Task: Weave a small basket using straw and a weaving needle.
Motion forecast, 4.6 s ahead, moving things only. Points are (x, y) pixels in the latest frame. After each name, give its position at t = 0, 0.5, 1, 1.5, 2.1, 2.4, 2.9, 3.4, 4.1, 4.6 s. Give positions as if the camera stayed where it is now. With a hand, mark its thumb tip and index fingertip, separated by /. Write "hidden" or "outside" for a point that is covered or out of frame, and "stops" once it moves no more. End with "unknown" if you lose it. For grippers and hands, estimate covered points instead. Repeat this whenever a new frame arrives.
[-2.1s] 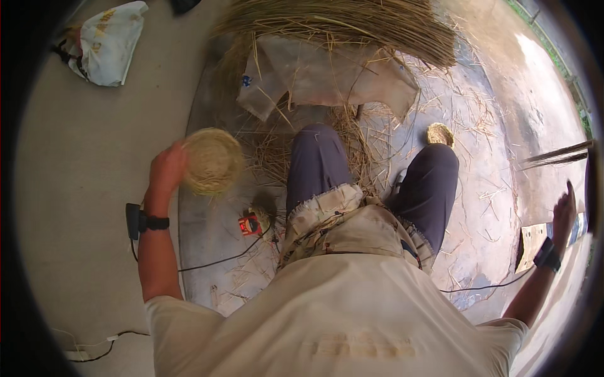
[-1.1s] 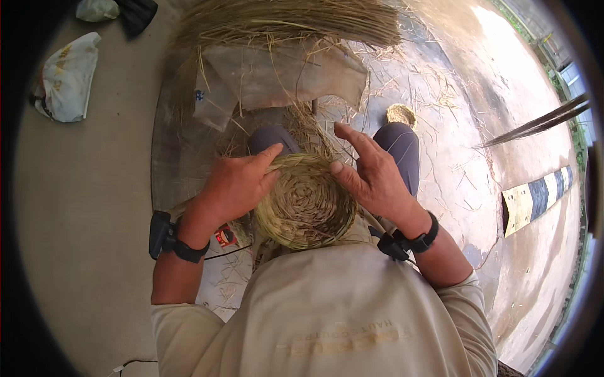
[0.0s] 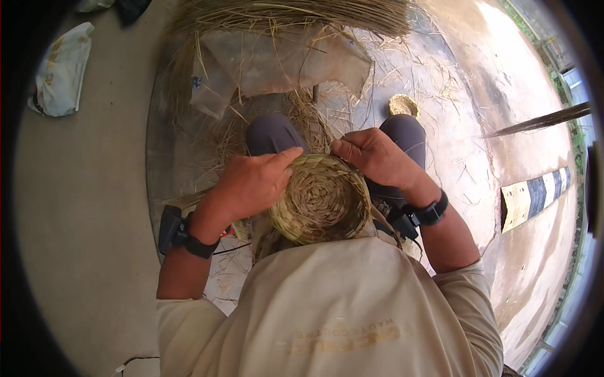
round woven straw basket with greenish rim: (319, 199) (327, 198) (320, 184) (285, 154) (311, 158) (319, 158) (313, 155) (322, 182) (269, 145) (164, 162)
long threaded metal weaving needle: hidden hidden (274, 238) (451, 109) (291, 160) (294, 160) (296, 160) hidden hidden hidden
left hand: (287, 173)/(295, 152) (299, 169)/(299, 154) (290, 170)/(293, 152) (250, 140)/(241, 144) (267, 148)/(262, 137) (275, 150)/(268, 137) (273, 148)/(265, 130) (303, 166)/(306, 147) (236, 136)/(233, 118) (137, 159)/(132, 157)
right hand: (336, 142)/(344, 160) (376, 110)/(364, 119) (289, 239)/(281, 235) (458, 131)/(453, 119) (310, 182)/(309, 172) (310, 181)/(308, 172) (310, 181)/(312, 183) (317, 134)/(330, 137) (479, 180)/(452, 172) (538, 174)/(540, 170)

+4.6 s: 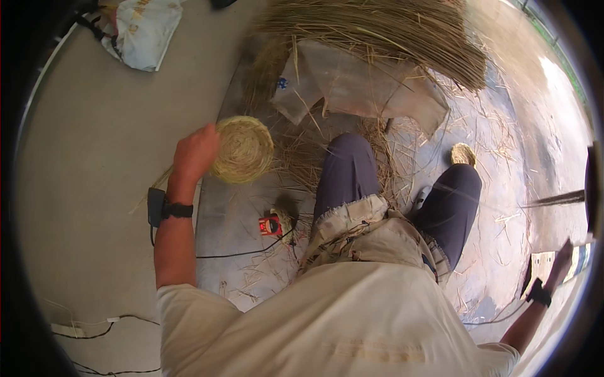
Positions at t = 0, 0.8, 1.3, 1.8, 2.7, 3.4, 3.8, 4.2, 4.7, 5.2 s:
round woven straw basket with greenish rim: (241, 149) (391, 218) (392, 218) (393, 221) (393, 219) (412, 242) (413, 255) (417, 230) (407, 209) (398, 209)
long threaded metal weaving needle: hidden hidden hidden hidden (504, 143) (492, 290) (498, 295) (530, 238) (452, 244) (364, 242)
left hand: (215, 137)/(209, 134) (369, 187)/(388, 164) (375, 184)/(392, 166) (376, 189)/(390, 171) (379, 186)/(385, 169) (377, 246)/(394, 230) (387, 269)/(400, 251) (389, 238)/(406, 214) (385, 194)/(392, 176) (381, 190)/(380, 177)
right hand: (567, 242)/(569, 239) (430, 195)/(416, 204) (464, 135)/(443, 144) (458, 149)/(450, 162) (477, 139)/(450, 154) (473, 261)/(453, 266) (480, 279)/(456, 280) (515, 231)/(493, 250) (375, 259)/(368, 253) (376, 246)/(367, 241)

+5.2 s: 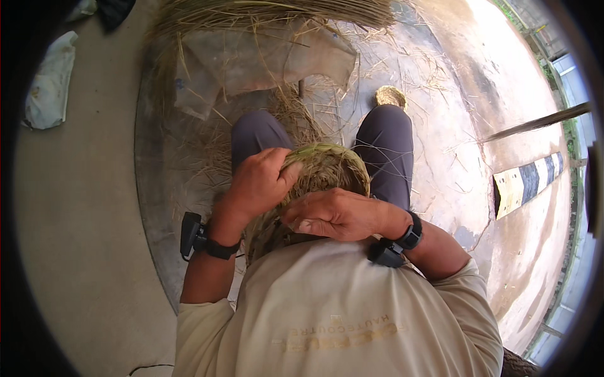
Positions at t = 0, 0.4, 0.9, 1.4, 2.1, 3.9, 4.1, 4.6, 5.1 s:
round woven straw basket with greenish rim: (321, 179) (290, 158) (307, 163) (314, 161) (310, 179) (181, 175) (293, 188) (308, 190) (308, 190)
long threaded metal weaving needle: (289, 229) (464, 131) (294, 151) (295, 154) hidden hidden hidden hidden (392, 47)
left hand: (294, 165)/(291, 151) (254, 142)/(248, 142) (266, 145)/(263, 132) (277, 147)/(273, 136) (291, 166)/(292, 147) (150, 163)/(144, 158) (255, 163)/(257, 134) (281, 161)/(299, 136) (284, 159)/(294, 138)
right hand: (302, 230)/(293, 226) (464, 145)/(462, 138) (312, 178)/(309, 169) (307, 172)/(310, 171) (321, 144)/(330, 145) (523, 146)/(525, 134) (344, 135)/(334, 116) (363, 117)/(350, 137) (369, 66)/(348, 84)

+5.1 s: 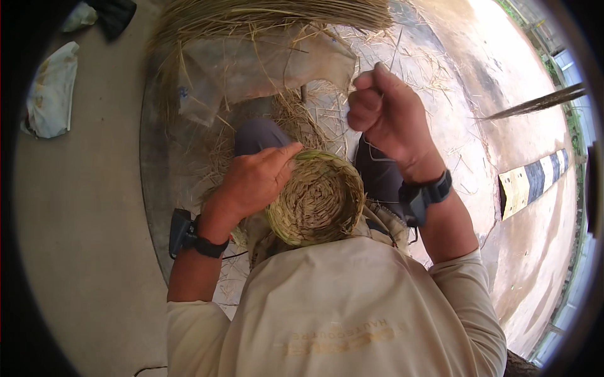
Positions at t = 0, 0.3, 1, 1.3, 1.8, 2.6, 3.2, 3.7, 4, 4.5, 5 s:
round woven straw basket with greenish rim: (314, 198) (315, 189) (302, 189) (231, 167) (279, 181) (308, 185) (304, 183) (311, 200) (310, 198) (197, 176) (166, 211)
long threaded metal weaving needle: (394, 52) (277, 253) (432, 131) (386, 146) (297, 177) (291, 164) (279, 159) (286, 151) (288, 139) (443, 145) hidden
left hand: (290, 168)/(299, 146) (289, 167)/(293, 145) (276, 161)/(271, 152) (199, 149)/(192, 141) (242, 159)/(234, 147) (272, 165)/(265, 151) (266, 165)/(261, 148) (291, 183)/(291, 163) (295, 179)/(296, 161) (174, 159)/(170, 146) (145, 194)/(142, 192)
right hand: (372, 72)/(351, 91) (289, 249)/(278, 245) (435, 150)/(423, 142) (471, 156)/(462, 147) (326, 202)/(323, 189) (305, 186)/(305, 178) (306, 194)/(313, 190) (294, 149)/(301, 142) (302, 123)/(295, 119) (452, 151)/(449, 146) (528, 169)/(529, 165)

